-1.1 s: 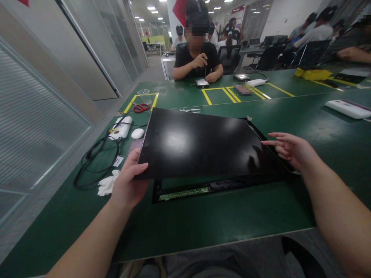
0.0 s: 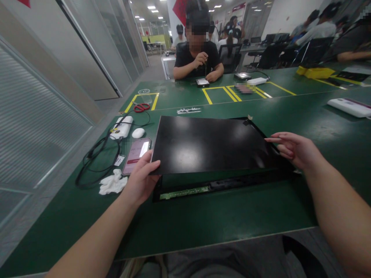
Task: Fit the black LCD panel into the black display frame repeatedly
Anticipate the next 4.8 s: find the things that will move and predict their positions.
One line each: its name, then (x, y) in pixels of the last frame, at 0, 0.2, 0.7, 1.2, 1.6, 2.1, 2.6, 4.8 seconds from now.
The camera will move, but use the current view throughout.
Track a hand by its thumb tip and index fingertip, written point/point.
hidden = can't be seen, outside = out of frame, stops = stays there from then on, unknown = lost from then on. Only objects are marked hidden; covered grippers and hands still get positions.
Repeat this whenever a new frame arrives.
black LCD panel: (210, 144) (210, 144) (211, 147) (211, 148) (212, 150) (212, 149) (213, 150) (216, 152)
left hand: (161, 161)/(162, 151) (163, 162)/(163, 152) (165, 169)/(162, 159) (169, 168)/(164, 161) (170, 165)/(167, 154) (172, 164)/(168, 151) (172, 166)/(167, 154) (171, 169)/(167, 156)
right hand: (277, 138)/(275, 137) (276, 139)/(274, 137) (265, 146)/(264, 144) (266, 146)/(264, 143) (267, 145)/(264, 143) (267, 145)/(264, 144) (273, 134)/(266, 140) unknown

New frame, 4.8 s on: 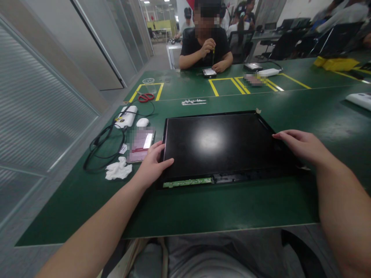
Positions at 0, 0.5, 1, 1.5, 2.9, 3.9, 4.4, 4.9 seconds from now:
left hand: (174, 159)/(170, 147) (172, 161)/(170, 148) (172, 161)/(170, 149) (171, 161)/(170, 144) (174, 175)/(187, 166) (174, 177)/(178, 155) (173, 177)/(179, 155) (166, 155)/(169, 146)

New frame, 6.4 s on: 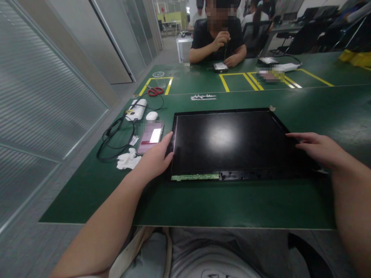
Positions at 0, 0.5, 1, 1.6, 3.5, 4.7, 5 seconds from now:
black LCD panel: (232, 141) (232, 141) (232, 141) (232, 141) (230, 136) (294, 115) (325, 110)
left hand: (172, 153)/(171, 133) (172, 153)/(172, 133) (172, 153)/(174, 135) (173, 149)/(175, 134) (183, 147)/(177, 134) (186, 152)/(187, 140) (189, 164)/(196, 154)

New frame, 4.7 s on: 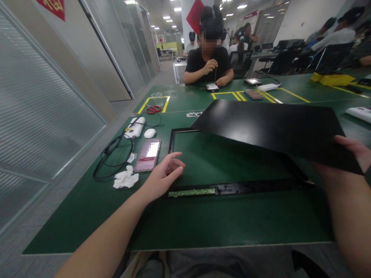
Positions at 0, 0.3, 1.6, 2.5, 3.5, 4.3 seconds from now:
black LCD panel: (278, 130) (303, 126) hidden (307, 122) (224, 149) (221, 151)
left hand: (183, 168)/(184, 156) (186, 180)/(193, 170) (185, 181)/(192, 177) (182, 172)/(187, 166) (163, 161)/(164, 144) (168, 162)/(166, 148)
right hand: (332, 136)/(316, 124) (333, 137)/(326, 128) unknown

